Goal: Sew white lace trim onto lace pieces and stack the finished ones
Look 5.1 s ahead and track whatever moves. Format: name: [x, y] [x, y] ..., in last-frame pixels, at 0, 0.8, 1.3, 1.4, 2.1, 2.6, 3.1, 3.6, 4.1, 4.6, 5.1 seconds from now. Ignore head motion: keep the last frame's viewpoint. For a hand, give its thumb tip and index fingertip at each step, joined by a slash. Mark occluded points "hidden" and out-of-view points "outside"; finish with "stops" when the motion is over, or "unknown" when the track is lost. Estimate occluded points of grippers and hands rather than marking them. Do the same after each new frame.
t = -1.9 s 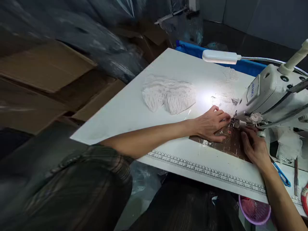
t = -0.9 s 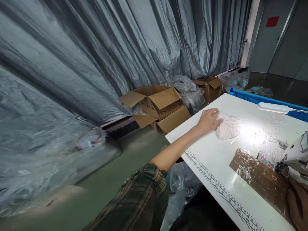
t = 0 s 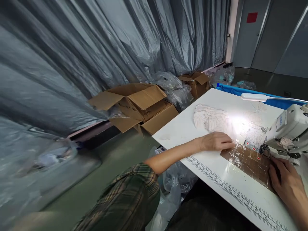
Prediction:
white lace piece: [222, 130] [249, 162] [257, 168] [258, 170] [246, 162] [244, 163] [246, 162] stops
left hand: [230, 145]/[232, 147] [245, 158]/[247, 153] [247, 153]/[246, 150] [247, 161]/[248, 159] [254, 157]/[253, 146] [247, 158]/[247, 146] [248, 159]/[248, 143] [247, 158]/[246, 141] [245, 154]/[245, 141] [246, 155]/[244, 141] [245, 157]/[245, 142]
right hand: [270, 164]/[267, 158] [270, 175]/[267, 166] [281, 168]/[289, 181] [278, 174]/[288, 185] [264, 153]/[259, 159] [258, 166]/[253, 155] [262, 168]/[254, 157] [264, 170]/[255, 159] [263, 170]/[253, 156] [263, 166]/[255, 152] [265, 170]/[254, 156]

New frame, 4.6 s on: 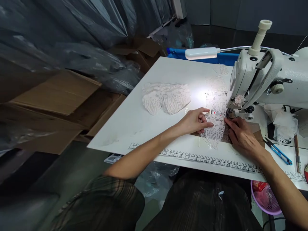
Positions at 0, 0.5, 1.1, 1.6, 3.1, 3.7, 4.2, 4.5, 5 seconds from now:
white lace piece: [215, 130] [215, 130] [214, 130] [214, 130] [219, 129] [220, 128] [220, 126] [221, 124] [221, 121]
left hand: [214, 125]/[211, 112] [213, 127]/[211, 112] [214, 128]/[212, 113] [211, 125]/[213, 112] [222, 126]/[225, 118] [223, 125]/[225, 117] [222, 126]/[224, 124] [222, 123]/[224, 120] [224, 120]/[225, 113]
right hand: [230, 129]/[222, 119] [232, 132]/[221, 124] [231, 136]/[220, 132] [230, 135]/[220, 132] [230, 132]/[221, 126] [230, 131]/[223, 126] [230, 132]/[221, 125] [230, 130]/[223, 122] [229, 127]/[223, 119]

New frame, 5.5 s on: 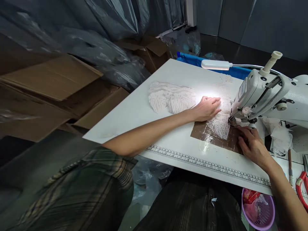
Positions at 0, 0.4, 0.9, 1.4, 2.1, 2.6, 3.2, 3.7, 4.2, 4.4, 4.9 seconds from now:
white lace piece: [220, 122] [225, 126] [224, 124] [226, 125] [224, 126] [224, 127] [225, 120] [224, 117] [223, 114] [223, 113] [223, 111]
left hand: [220, 110]/[220, 108] [224, 136]/[222, 134] [226, 133]/[226, 132] [225, 133]/[224, 135] [223, 135]/[220, 136] [223, 136]/[220, 138] [220, 140]/[220, 138] [221, 139]/[222, 132] [221, 138]/[222, 129] [222, 137]/[222, 128] [223, 136]/[223, 126]
right hand: [240, 136]/[237, 127] [236, 135]/[230, 130] [228, 134]/[228, 133] [229, 141]/[222, 138] [233, 136]/[226, 127] [232, 138]/[224, 131] [232, 137]/[224, 130] [233, 133]/[226, 125] [232, 135]/[225, 127] [232, 134]/[226, 126] [244, 121]/[237, 127]

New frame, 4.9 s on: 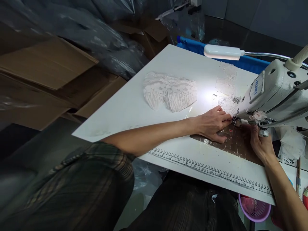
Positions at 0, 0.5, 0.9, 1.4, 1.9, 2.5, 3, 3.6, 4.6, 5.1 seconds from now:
white lace piece: hidden hidden hidden [182, 94] [200, 105] [216, 138] [217, 157] [227, 140] [217, 139] [217, 135]
left hand: [226, 138]/[227, 126] [228, 132]/[233, 121] [229, 133]/[233, 108] [193, 93]/[185, 92] [203, 100]/[201, 105] [212, 120]/[206, 120] [217, 160]/[228, 160] [217, 126]/[220, 123] [216, 129]/[216, 114] [216, 129]/[214, 114]
right hand: [252, 123]/[242, 128] [244, 132]/[241, 126] [240, 136]/[238, 128] [238, 138]/[236, 131] [237, 139]/[232, 134] [237, 138]/[231, 134] [230, 155]/[223, 151] [241, 132]/[244, 135] [233, 139]/[227, 130] [235, 139]/[227, 129]

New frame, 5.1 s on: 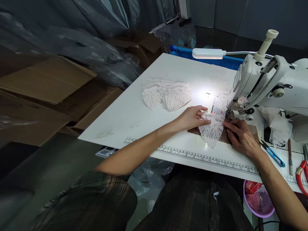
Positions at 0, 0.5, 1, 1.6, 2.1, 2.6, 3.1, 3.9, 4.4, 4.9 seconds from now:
white lace piece: [212, 129] [211, 129] [211, 130] [212, 129] [213, 131] [214, 132] [217, 129] [218, 127] [220, 127] [221, 125]
left hand: [211, 123]/[208, 111] [210, 124]/[208, 110] [210, 124]/[208, 109] [212, 121]/[208, 108] [216, 126]/[217, 122] [218, 132]/[221, 123] [221, 126]/[225, 119] [221, 125]/[225, 119] [221, 128]/[222, 126] [223, 125]/[225, 119]
right hand: [228, 130]/[221, 122] [229, 130]/[221, 123] [227, 137]/[217, 133] [227, 137]/[217, 133] [227, 137]/[217, 132] [226, 136]/[218, 132] [227, 132]/[220, 128] [228, 131]/[220, 127] [228, 132]/[221, 127] [229, 129]/[222, 121]

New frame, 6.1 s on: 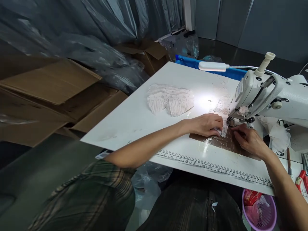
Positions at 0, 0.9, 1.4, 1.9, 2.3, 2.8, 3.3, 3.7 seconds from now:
white lace piece: [223, 126] [224, 123] [223, 125] [224, 127] [223, 123] [222, 119] [222, 115] [222, 111]
left hand: [221, 134]/[220, 131] [223, 129]/[222, 131] [223, 133]/[221, 135] [222, 135]/[218, 137] [220, 139]/[219, 137] [220, 137]/[221, 133] [221, 136]/[223, 129] [222, 136]/[224, 126]
right hand: [235, 132]/[230, 132] [229, 139]/[221, 135] [231, 136]/[225, 127] [231, 137]/[222, 131] [230, 136]/[223, 131] [230, 132]/[225, 126] [230, 135]/[224, 127] [237, 131]/[233, 127]

